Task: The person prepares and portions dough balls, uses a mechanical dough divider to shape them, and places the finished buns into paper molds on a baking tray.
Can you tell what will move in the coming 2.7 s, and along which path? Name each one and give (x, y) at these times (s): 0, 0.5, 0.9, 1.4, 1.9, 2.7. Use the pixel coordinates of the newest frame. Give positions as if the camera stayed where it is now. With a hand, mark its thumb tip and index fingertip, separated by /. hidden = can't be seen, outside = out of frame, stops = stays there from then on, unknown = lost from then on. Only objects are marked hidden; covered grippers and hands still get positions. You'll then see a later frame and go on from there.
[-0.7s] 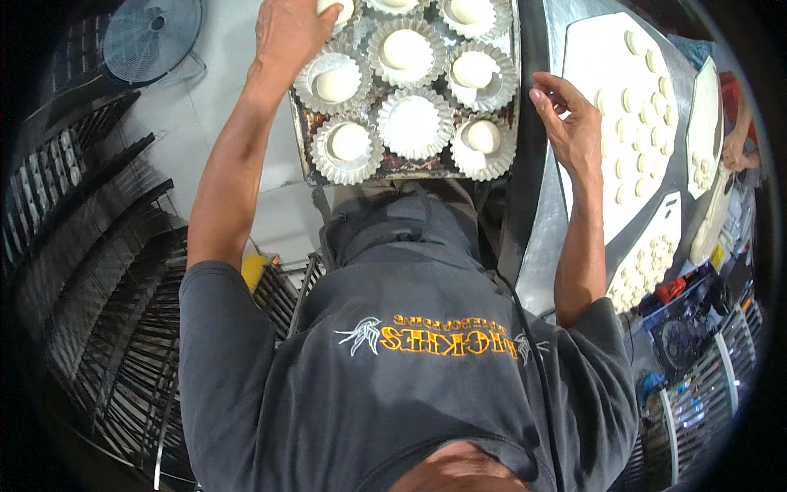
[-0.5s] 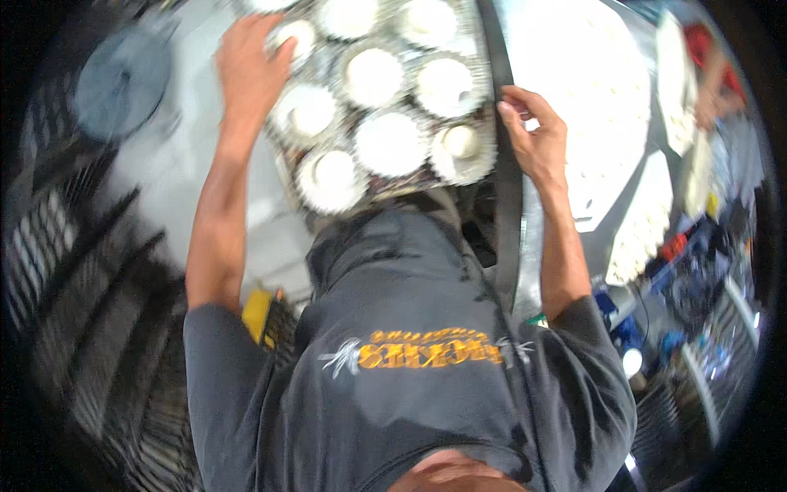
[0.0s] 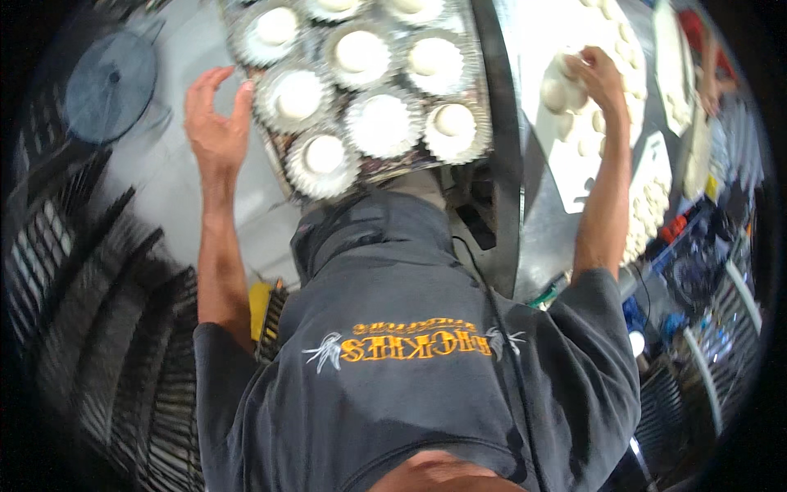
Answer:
round white dough piece: (573, 65) (374, 122) (386, 136) stops
left hand: (248, 86)/(231, 71) (334, 184)/(310, 145) (341, 194)/(328, 140) (378, 134)/(384, 91) (365, 53)/(360, 13) outside
right hand: (566, 56)/(576, 56) (394, 129)/(399, 105) (391, 164)/(391, 134) (459, 164)/(461, 148) (409, 47)/(427, 22) outside

